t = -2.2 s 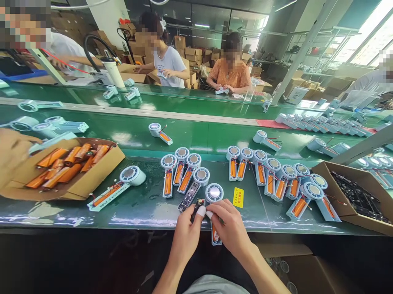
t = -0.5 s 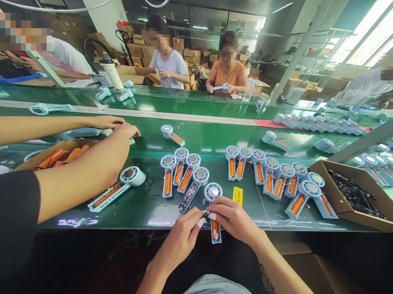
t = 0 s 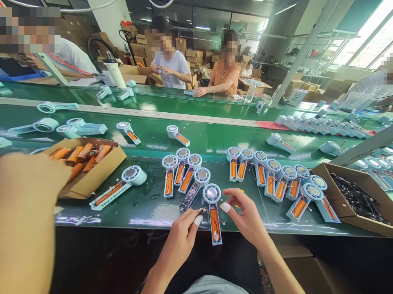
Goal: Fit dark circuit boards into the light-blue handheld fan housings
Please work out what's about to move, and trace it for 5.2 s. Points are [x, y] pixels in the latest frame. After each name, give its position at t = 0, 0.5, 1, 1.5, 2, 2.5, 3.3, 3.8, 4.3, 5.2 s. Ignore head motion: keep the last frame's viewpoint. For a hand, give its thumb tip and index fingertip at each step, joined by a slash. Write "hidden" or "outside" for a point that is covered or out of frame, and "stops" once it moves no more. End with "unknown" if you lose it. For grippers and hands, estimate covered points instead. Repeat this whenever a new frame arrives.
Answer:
left hand: [199, 216]/[208, 216] [201, 216]/[202, 213] [205, 212]/[208, 213] [202, 211]/[203, 225] [201, 220]/[204, 206] [195, 221]/[206, 206] [195, 217]/[201, 197] [188, 229]/[208, 211] [195, 221]/[199, 209] [196, 220]/[206, 209]
right hand: [222, 205]/[219, 197] [221, 200]/[217, 203] [215, 215]/[208, 215] [212, 214]/[204, 214] [214, 207]/[213, 215] [212, 208]/[208, 212] [224, 223]/[217, 215] [212, 205]/[210, 201] [211, 210]/[204, 212] [209, 211]/[201, 212]

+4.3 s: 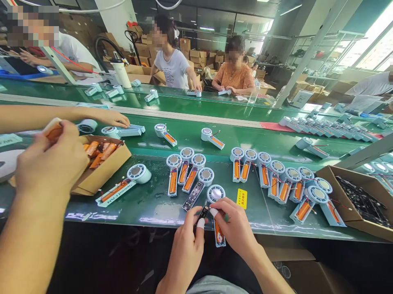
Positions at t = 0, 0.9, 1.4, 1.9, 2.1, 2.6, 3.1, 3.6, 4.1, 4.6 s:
light-blue fan housing: [217, 212] [217, 212] [219, 211] [215, 221] [213, 221] [214, 214] [215, 212] [215, 211] [216, 214] [222, 209]
dark circuit board: [203, 214] [206, 215] [210, 212] [233, 240] [236, 242] [242, 233] [239, 230] [241, 214] [229, 237] [230, 224]
left hand: [199, 221]/[203, 209] [200, 220]/[210, 209] [207, 221]/[214, 207] [212, 208]/[217, 225] [214, 207]/[221, 222] [219, 208]/[219, 212] [224, 219]/[220, 205] [219, 209]/[218, 207] [217, 210]/[217, 210] [227, 218]/[224, 205]
right hand: [215, 210]/[208, 211] [213, 211]/[206, 212] [214, 208]/[211, 214] [218, 223]/[213, 221] [224, 224]/[218, 223] [232, 210]/[227, 209] [230, 204]/[226, 204] [233, 214]/[231, 202] [222, 245]/[226, 250] [226, 211]/[232, 234]

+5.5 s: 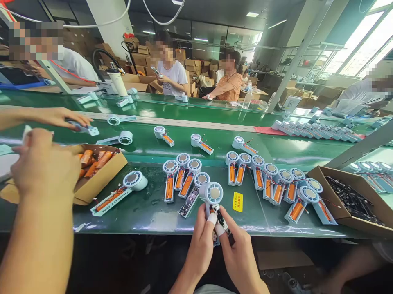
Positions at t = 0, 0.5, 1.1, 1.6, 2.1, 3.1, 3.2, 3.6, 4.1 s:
light-blue fan housing: [214, 209] [212, 208] [219, 193] stops
dark circuit board: [222, 222] [213, 219] [221, 200] [220, 202] stops
left hand: [210, 213]/[210, 202] [209, 211]/[210, 202] [197, 211]/[196, 198] [199, 213]/[199, 200] [199, 213]/[199, 196] [195, 213]/[199, 196] [195, 213]/[198, 196] [195, 213]/[198, 196] [199, 213]/[199, 195]
right hand: [220, 227]/[217, 208] [219, 240]/[215, 205] [225, 213]/[225, 191] [222, 215]/[219, 200] [219, 214]/[218, 197] [221, 213]/[217, 196] [221, 213]/[217, 196] [221, 213]/[217, 196] [218, 214]/[217, 195]

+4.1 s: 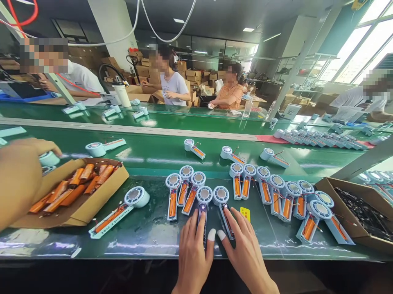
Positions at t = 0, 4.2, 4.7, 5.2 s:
dark circuit board: hidden [321, 175] [182, 235] [199, 244]
left hand: [207, 232]/[206, 212] [198, 228]/[200, 223] [188, 238]/[190, 239] [212, 241]/[210, 239]
right hand: [226, 233]/[224, 211] [318, 170]/[314, 172] [217, 231]/[219, 237] [215, 223]/[221, 239]

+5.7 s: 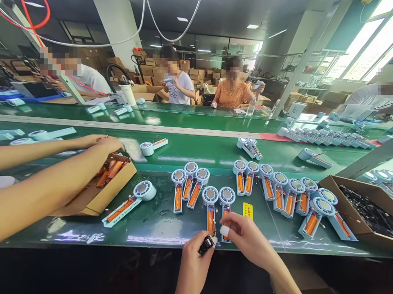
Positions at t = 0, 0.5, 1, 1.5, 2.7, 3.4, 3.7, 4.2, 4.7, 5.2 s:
dark circuit board: [206, 244] [207, 243] [191, 230] [196, 222] [188, 223] [188, 225] [188, 226] [198, 225] stops
light-blue fan housing: [211, 210] [211, 212] [209, 216] [213, 227] [210, 221] stops
left hand: [211, 244]/[215, 244] [210, 244]/[214, 248] [203, 228]/[203, 225] [208, 219]/[205, 226] [197, 217]/[197, 225] [202, 220]/[202, 228] [204, 221]/[203, 226] [198, 227]/[200, 226] [201, 226]/[202, 238] [197, 233]/[206, 231]
right hand: [219, 226]/[222, 233] [217, 203]/[218, 214] [215, 214]/[210, 218] [217, 211]/[218, 222] [205, 223]/[205, 227] [207, 235]/[200, 225] [208, 226]/[199, 225] [209, 224]/[203, 226] [206, 224]/[203, 228] [208, 223]/[205, 228]

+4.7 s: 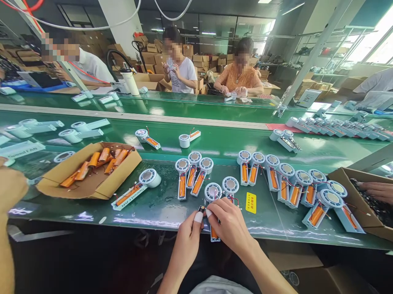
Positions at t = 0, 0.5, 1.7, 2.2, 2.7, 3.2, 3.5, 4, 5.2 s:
dark circuit board: [202, 212] [203, 212] [199, 213] [200, 213] [201, 210] [196, 218] [197, 220] [194, 219] [195, 214]
left hand: [204, 212]/[204, 223] [200, 218]/[209, 217] [198, 218]/[200, 208] [197, 219]/[203, 209] [202, 215]/[205, 210] [199, 218]/[203, 206] [198, 221]/[204, 208] [201, 217]/[207, 210] [194, 217]/[196, 203]
right hand: [209, 210]/[206, 214] [211, 210]/[208, 215] [215, 201]/[209, 203] [211, 210]/[203, 213] [211, 211]/[203, 213] [211, 208]/[206, 211] [210, 209]/[207, 214] [211, 208]/[203, 211] [211, 207]/[205, 208]

